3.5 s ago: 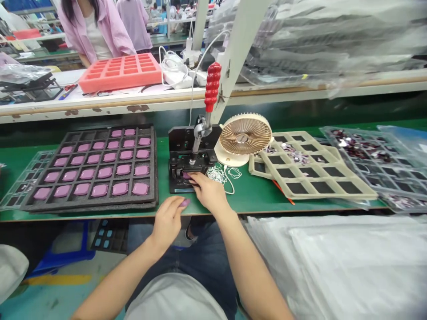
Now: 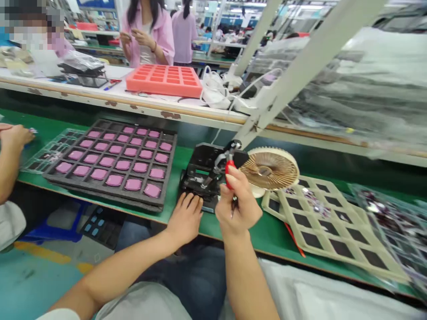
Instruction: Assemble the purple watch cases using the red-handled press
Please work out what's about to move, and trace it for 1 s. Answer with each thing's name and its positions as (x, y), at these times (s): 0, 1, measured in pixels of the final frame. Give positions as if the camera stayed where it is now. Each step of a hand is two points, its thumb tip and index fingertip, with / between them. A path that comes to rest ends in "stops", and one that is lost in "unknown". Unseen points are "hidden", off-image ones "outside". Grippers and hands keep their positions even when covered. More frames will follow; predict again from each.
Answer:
red press handle: (230, 172) (241, 122)
black tweezers: (234, 204) (271, 247)
left hand: (202, 216)/(204, 201) (204, 223)/(209, 213)
right hand: (220, 189)/(223, 178) (248, 221)/(247, 215)

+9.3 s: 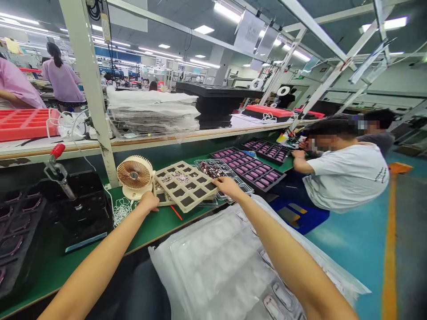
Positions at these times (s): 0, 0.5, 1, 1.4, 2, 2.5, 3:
black tweezers: hidden hidden (258, 179) (264, 181) (276, 185) hidden hidden
beige grid tray with a few scraps: (186, 184) (204, 166) (218, 168) (223, 166) (233, 167) (233, 175) (229, 179)
beige grid tray with many scraps: hidden (179, 186) (183, 180) (183, 179) (192, 181) (193, 188) (188, 185)
right hand: (211, 181)/(214, 182) (231, 175)/(234, 182) (246, 180)/(249, 188) (245, 179)/(256, 187) (255, 181)/(266, 191) (257, 187)/(269, 200) (253, 189)/(261, 201)

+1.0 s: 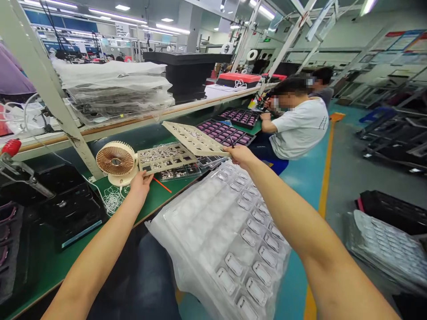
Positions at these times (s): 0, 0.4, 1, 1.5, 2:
black tweezers: (232, 142) (237, 142) (246, 144) hidden hidden
beige grid tray with a few scraps: (197, 140) (201, 136) (209, 135) (210, 142) (207, 147)
beige grid tray with many scraps: (167, 157) (167, 157) (175, 157) (178, 163) (173, 162)
left hand: (141, 166)/(142, 167) (139, 165)/(141, 165) (143, 163)/(145, 163) (148, 153)/(148, 154) (151, 143)/(148, 146)
right hand: (222, 145)/(225, 152) (222, 144)/(231, 150) (229, 144)/(239, 151) (231, 149)/(242, 158) (228, 152)/(236, 161)

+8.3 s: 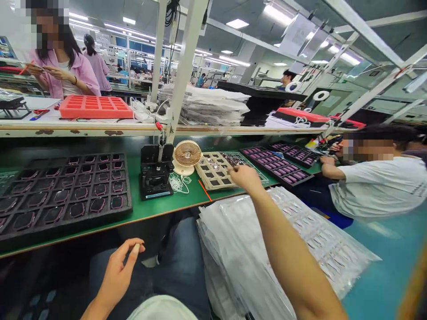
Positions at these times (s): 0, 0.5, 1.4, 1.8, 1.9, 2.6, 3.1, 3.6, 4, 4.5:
black tweezers: hidden hidden hidden (178, 199) (179, 197) (180, 196) (168, 205) (172, 210) (175, 206) (198, 186)
purple watch case with screen and yellow-edged battery: (117, 203) (117, 203) (117, 203) (121, 203) (124, 205) (113, 190) (145, 207) (146, 207) (151, 207) (158, 208)
orange stick: (205, 191) (194, 184) stops
left hand: (139, 247)/(143, 243) (125, 268)/(131, 264) (52, 164)/(45, 164) (114, 192)/(112, 195) (125, 200)/(121, 200) (113, 184)/(115, 180) (150, 196)/(148, 195) (152, 198)/(150, 195) (151, 197)/(154, 195) (158, 198)/(161, 196)
right hand: (226, 173)/(232, 174) (195, 194)/(199, 190) unknown

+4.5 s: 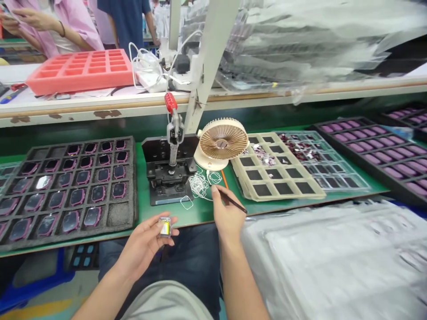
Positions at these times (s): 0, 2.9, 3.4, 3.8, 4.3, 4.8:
black tweezers: (230, 200) hidden hidden hidden (171, 256) (178, 257)
purple watch case with screen and yellow-edged battery: (165, 227) hidden hidden (160, 231) (156, 225) (158, 230)
left hand: (164, 220)/(170, 213) (55, 214)/(75, 204) (119, 220)/(120, 202) (139, 230)/(150, 226) (140, 229)/(142, 218) (153, 237)/(148, 224)

